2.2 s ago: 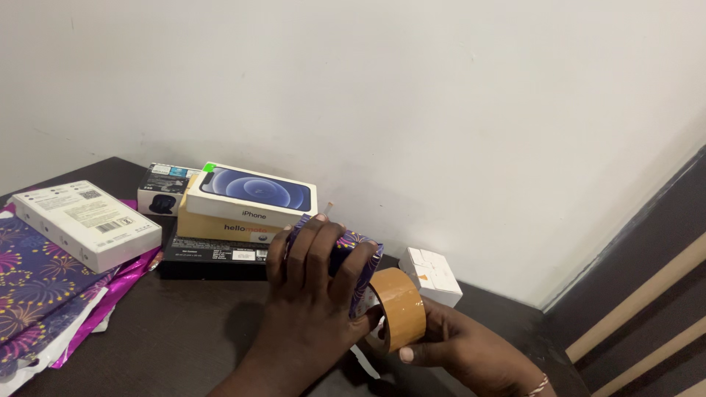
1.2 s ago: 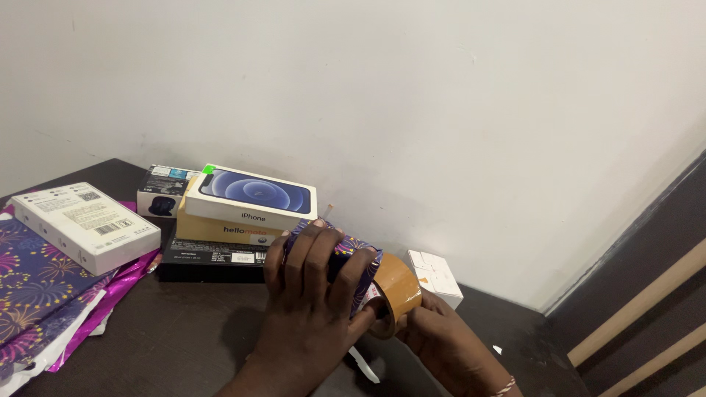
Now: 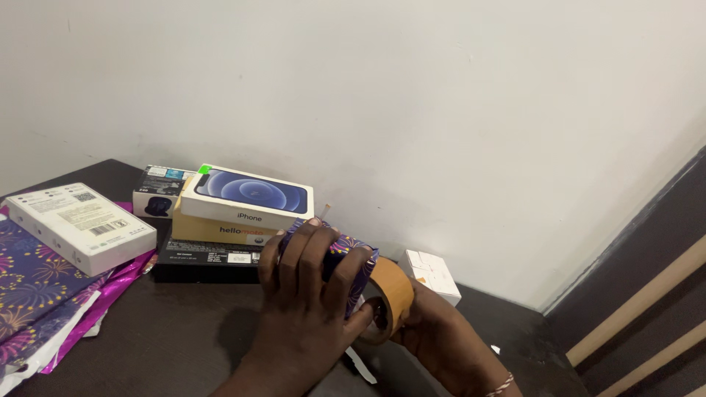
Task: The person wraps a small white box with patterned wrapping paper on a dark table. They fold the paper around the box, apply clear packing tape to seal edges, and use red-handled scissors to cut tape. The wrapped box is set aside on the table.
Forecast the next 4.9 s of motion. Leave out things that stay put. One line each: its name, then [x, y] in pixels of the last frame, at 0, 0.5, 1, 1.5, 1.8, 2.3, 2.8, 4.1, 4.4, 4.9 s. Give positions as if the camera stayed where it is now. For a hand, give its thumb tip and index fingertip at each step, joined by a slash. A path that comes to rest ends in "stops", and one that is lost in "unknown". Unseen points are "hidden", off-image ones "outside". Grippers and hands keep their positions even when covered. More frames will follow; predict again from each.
brown packing tape roll: [384, 300] [383, 296] [379, 288] [362, 263] [339, 265] [362, 267] [351, 270] [352, 268] [358, 283] [371, 284]
box wrapped in purple firework paper: [325, 275] [284, 303] [242, 329] stops
left hand: [370, 306]/[359, 249] [320, 251]/[291, 214] [317, 312]/[299, 262] [356, 296]/[354, 275] [319, 242]/[335, 254] [313, 261]/[346, 271] [329, 261]/[334, 261] [355, 319]/[358, 298] [350, 337]/[348, 327] [353, 317]/[351, 303]
right hand: [406, 286]/[372, 282] [418, 277]/[396, 284] [421, 270]/[403, 274] [425, 258]/[390, 259] [375, 291]/[365, 267] [377, 281]/[391, 247] [331, 312]/[386, 238] [383, 307]/[371, 274] [389, 301]/[377, 279] [386, 319]/[382, 281]

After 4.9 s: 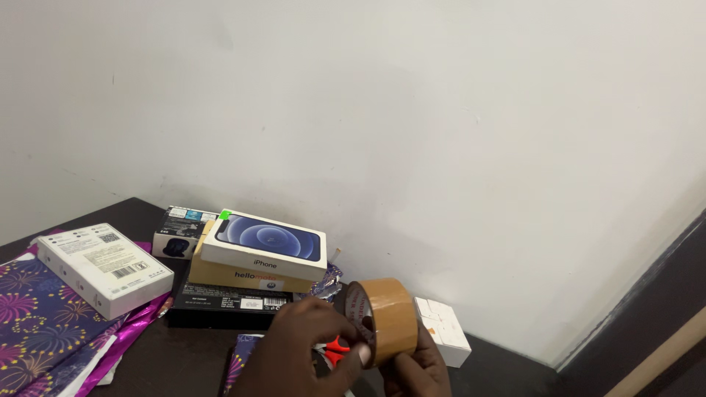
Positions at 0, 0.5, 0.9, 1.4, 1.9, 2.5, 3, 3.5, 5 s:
brown packing tape roll: [381, 322] [362, 324] [361, 319] [371, 310] [375, 307] [372, 304] [376, 309] [375, 306] [356, 304]
left hand: [363, 359]/[361, 344] [346, 316]/[351, 327] [355, 317]/[355, 324] [371, 347]/[363, 349] [369, 349]/[359, 351] [365, 348]/[361, 345] [368, 350]/[359, 350] [367, 347]/[361, 351] [348, 329]/[337, 287]
right hand: [395, 357]/[392, 317] [370, 361]/[371, 318] [379, 357]/[376, 317] [400, 334]/[388, 317] [402, 336]/[386, 319] [401, 340]/[382, 323] [404, 335]/[384, 322] [405, 334]/[381, 323] [378, 327]/[389, 304]

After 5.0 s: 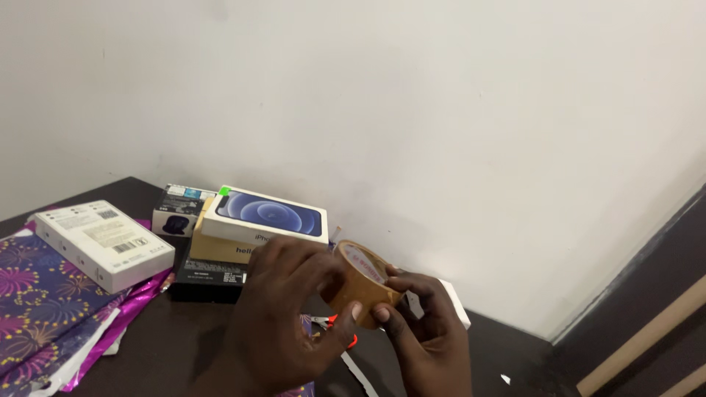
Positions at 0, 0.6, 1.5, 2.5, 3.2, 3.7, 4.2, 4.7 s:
brown packing tape roll: [361, 285] [370, 300] [350, 275] [350, 286] [349, 279] [345, 282] stops
left hand: [354, 309]/[343, 266] [371, 344]/[365, 296] [374, 331]/[349, 310] [368, 345]/[349, 319] [363, 334]/[343, 313] [360, 344]/[348, 313] [363, 337]/[342, 315] [358, 340]/[345, 315]
right hand: [383, 309]/[393, 286] [393, 316]/[389, 283] [377, 310]/[383, 291] [382, 309]/[394, 297] [376, 313]/[386, 298] [378, 308]/[388, 293] [378, 309]/[390, 292] [376, 311]/[384, 295]

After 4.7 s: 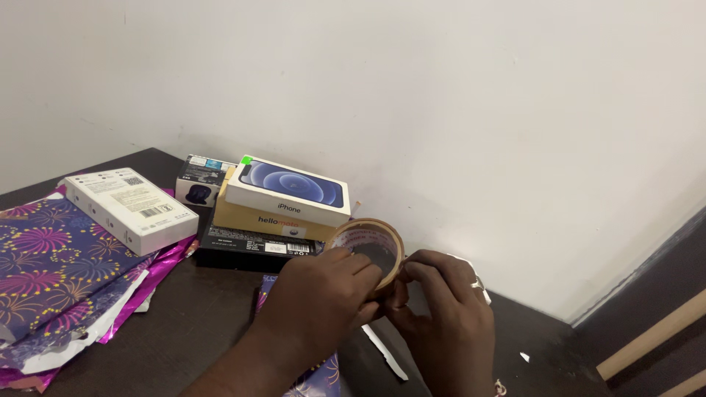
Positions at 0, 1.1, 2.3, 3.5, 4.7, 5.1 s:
left hand: [380, 314]/[367, 289] [385, 310]/[361, 290] [382, 311]/[358, 288] [371, 302]/[358, 283] [379, 309]/[356, 286] [391, 316]/[366, 286]
right hand: [398, 287]/[408, 270] [389, 284]/[405, 238] [393, 284]/[402, 262] [385, 276]/[399, 270] [395, 277]/[402, 245] [406, 271]/[403, 246]

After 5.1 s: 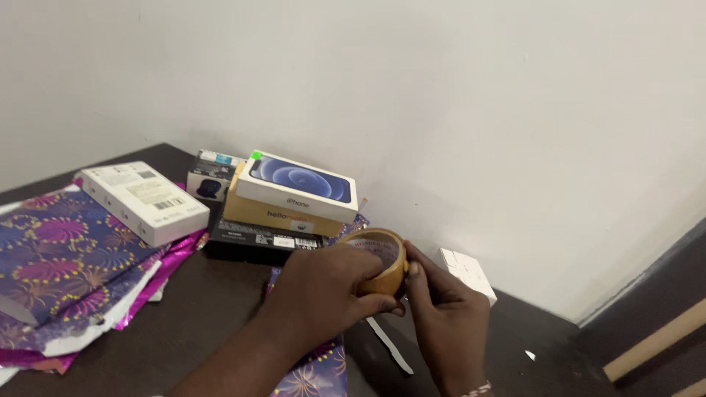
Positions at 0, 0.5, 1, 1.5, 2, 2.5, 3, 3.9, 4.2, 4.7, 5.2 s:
brown packing tape roll: [372, 262] [370, 252] [372, 252] [370, 249] [360, 255] [368, 254] [364, 266] [377, 275] [371, 268] [355, 290] [359, 289]
red-handled scissors: [371, 307] [371, 307] [371, 307] [371, 307] [371, 307] [371, 307] [371, 307] [371, 307] [371, 307] [374, 315] [376, 321]
left hand: [397, 310]/[372, 280] [389, 298]/[366, 274] [393, 300]/[357, 280] [394, 298]/[354, 278] [382, 300]/[375, 274] [388, 284]/[362, 276] [387, 300]/[376, 286] [387, 282]/[397, 257] [375, 263]/[375, 252] [362, 253]/[358, 241] [370, 253]/[364, 245]
right hand: [412, 267]/[409, 242] [406, 265]/[402, 253] [417, 260]/[410, 260] [427, 256]/[418, 260] [409, 269]/[415, 267] [422, 271]/[411, 265] [403, 263]/[394, 268] [397, 271]/[420, 239] [417, 259]/[423, 245] [377, 305]/[380, 295] [378, 310]/[385, 301]

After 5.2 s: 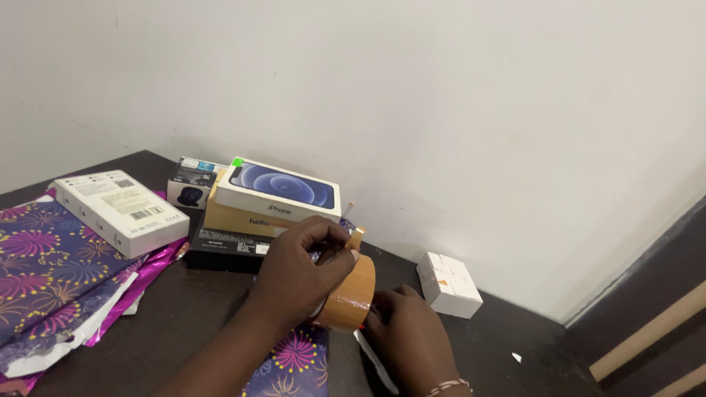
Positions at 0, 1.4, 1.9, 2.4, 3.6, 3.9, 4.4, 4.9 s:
brown packing tape roll: [344, 292] [344, 297] [359, 316] [366, 329] [370, 342] [378, 337] [388, 325] [406, 298]
red-handled scissors: [363, 323] [410, 314] [414, 331] [414, 335] [415, 324] stops
small piece of brown tape: hidden hidden hidden [402, 288] [384, 279] [385, 274] [375, 253] [377, 260]
left hand: [354, 255]/[349, 248] [355, 258]/[355, 251] [381, 286]/[378, 273] [390, 301]/[385, 288] [390, 282]/[386, 288] [389, 278]/[386, 284] [373, 248]/[380, 270] [380, 262]/[377, 268]
right hand: [364, 312]/[372, 303] [397, 332]/[427, 351] [414, 369]/[433, 366] [418, 364]/[427, 362] [410, 309]/[414, 289] [387, 316]/[377, 292] [401, 311]/[390, 283] [424, 282]/[415, 257]

